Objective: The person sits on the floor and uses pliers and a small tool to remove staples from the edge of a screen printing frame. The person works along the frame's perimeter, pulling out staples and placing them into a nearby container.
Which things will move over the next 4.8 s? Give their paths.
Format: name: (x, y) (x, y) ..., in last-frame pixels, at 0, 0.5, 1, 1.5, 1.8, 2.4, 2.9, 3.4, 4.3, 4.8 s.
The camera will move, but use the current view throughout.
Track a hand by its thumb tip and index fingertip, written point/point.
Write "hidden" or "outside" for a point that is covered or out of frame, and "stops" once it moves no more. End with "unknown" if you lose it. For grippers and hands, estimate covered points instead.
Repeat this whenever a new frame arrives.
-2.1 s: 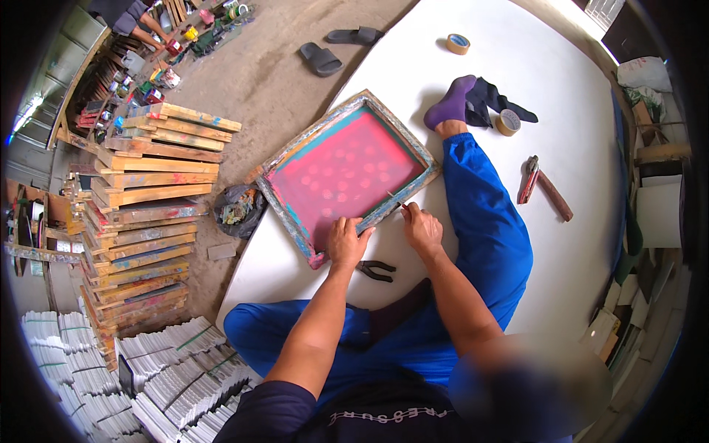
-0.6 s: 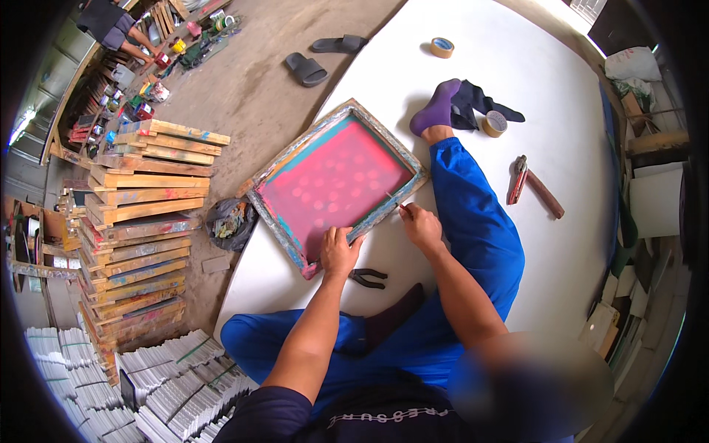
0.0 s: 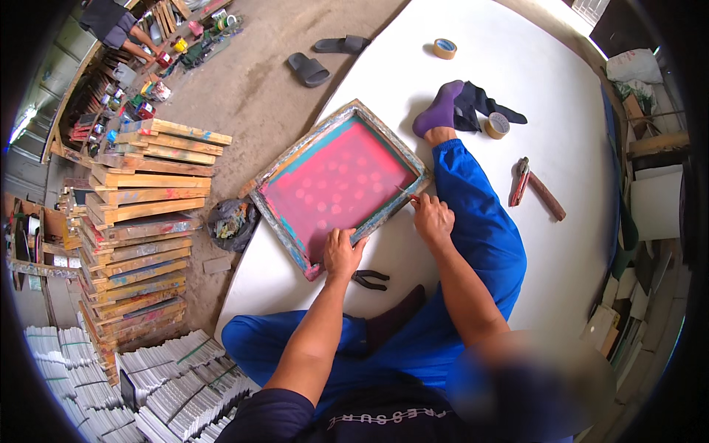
wooden screen printing frame with pink mesh: (340, 187) (338, 188) (340, 188) (338, 191) (336, 197) (339, 197) (336, 195) (335, 196) stops
small red-handled screwdriver: (411, 196) (412, 193) (415, 194) (444, 163) (430, 173) (412, 195) (381, 212) (355, 232) stops
strip of teal paint-stained tape: (377, 218) (377, 218) (377, 218) (377, 218) (377, 218) (386, 214) (320, 226) (293, 283) (288, 298) (278, 300)
left hand: (366, 239)/(352, 231) (366, 239)/(352, 231) (366, 239)/(352, 232) (364, 242)/(350, 234) (354, 254)/(342, 245) (369, 222)/(365, 224) (311, 232)/(315, 237) (316, 273)/(304, 274) (288, 267)/(293, 280) (274, 273)/(279, 281)
right hand: (413, 202)/(423, 204) (416, 198)/(425, 200) (417, 198)/(424, 202) (442, 169)/(452, 175) (432, 183)/(442, 185) (409, 200)/(416, 198) (381, 221)/(388, 213) (353, 240)/(363, 231) stops

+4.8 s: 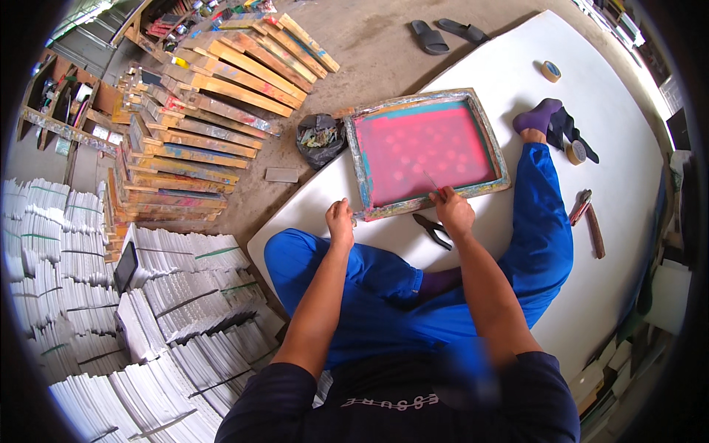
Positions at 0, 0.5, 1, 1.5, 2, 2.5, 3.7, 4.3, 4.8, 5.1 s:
wooden screen printing frame with pink mesh: (427, 153) (433, 154) (441, 155) (439, 155) (439, 154) (439, 154) (438, 155) (439, 158) (446, 175) (445, 176)
small red-handled screwdriver: (438, 190) (446, 192) (421, 176) (425, 178) (423, 180) (426, 185) (421, 184) (419, 184) (419, 197) (407, 190)
strip of teal paint-stained tape: (353, 218) (360, 212) (375, 202) (318, 191) (330, 164) hidden hidden hidden hidden hidden
left hand: (345, 198)/(347, 208) (350, 194)/(352, 205) (362, 195)/(367, 210) (308, 198)/(316, 213) (337, 175)/(340, 181) (326, 137)/(326, 139) (355, 147)/(341, 154) (382, 167)/(368, 171) (380, 178)/(371, 175) (386, 189)/(369, 181)
right hand: (433, 195)/(443, 192) (441, 198)/(450, 193) (425, 180)/(433, 180) (430, 185)/(438, 183) (429, 184)/(436, 184) (428, 188)/(436, 188) (425, 187)/(435, 187) (423, 188)/(432, 190) (421, 202)/(431, 204) (412, 195)/(417, 194)

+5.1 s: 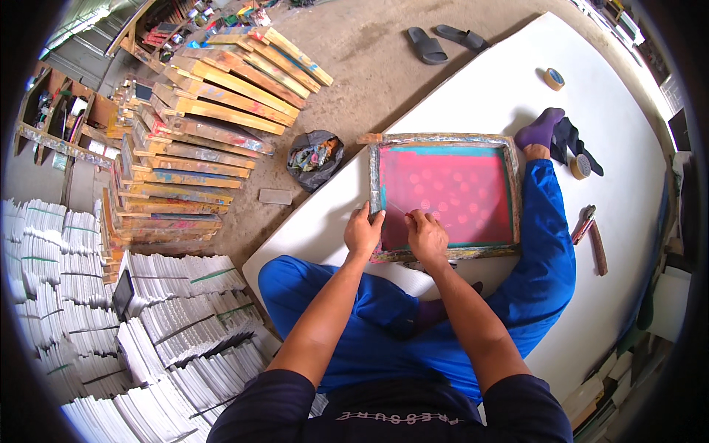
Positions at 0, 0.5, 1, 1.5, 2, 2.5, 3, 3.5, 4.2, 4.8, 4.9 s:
small red-handled screwdriver: (404, 214) (398, 217) (396, 221) (397, 223) (397, 224) (396, 223) (386, 215) (399, 224) (397, 223) (388, 216) (385, 214)
left hand: (383, 212)/(366, 202) (375, 215)/(366, 205) (370, 215)/(367, 206) (370, 214)/(367, 206) (369, 215)/(367, 207) (368, 221)/(369, 217) (367, 223)/(370, 226) stops
right hand: (409, 219)/(414, 218) (403, 222)/(403, 216) (404, 226)/(405, 221) (404, 228)/(404, 223) (404, 228)/(404, 224) (402, 229)/(402, 222) (387, 213)/(391, 216) (408, 228)/(409, 227) (403, 226)/(406, 227) (394, 218)/(396, 217) (389, 215)/(392, 216)

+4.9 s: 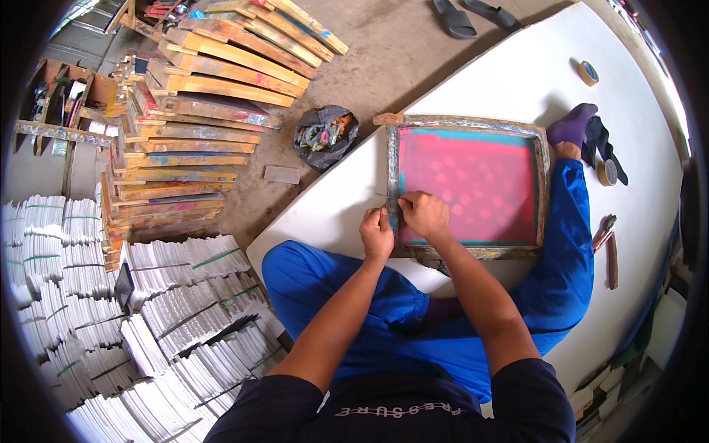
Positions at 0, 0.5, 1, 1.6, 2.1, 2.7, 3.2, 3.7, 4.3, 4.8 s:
small red-handled screwdriver: (400, 200) (408, 184) (435, 212) (429, 212) (412, 225) (368, 227) (369, 224) (393, 220) (426, 211) (423, 207)
left hand: (384, 209)/(387, 210) (391, 205)/(386, 202) (399, 194)/(387, 193) (376, 143)/(376, 159) (372, 120)/(373, 133) (390, 156)/(385, 155) (351, 122)/(339, 131) (323, 140)/(314, 142) (395, 208)/(383, 199) (391, 200)/(386, 200)
right hand: (404, 202)/(407, 202) (411, 189)/(418, 189) (437, 217)/(446, 219) (432, 217)/(441, 219) (420, 233)/(422, 226) (381, 234)/(379, 223) (380, 230)/(380, 223) (393, 223)/(399, 215) (427, 213)/(431, 207) (427, 211)/(431, 206)

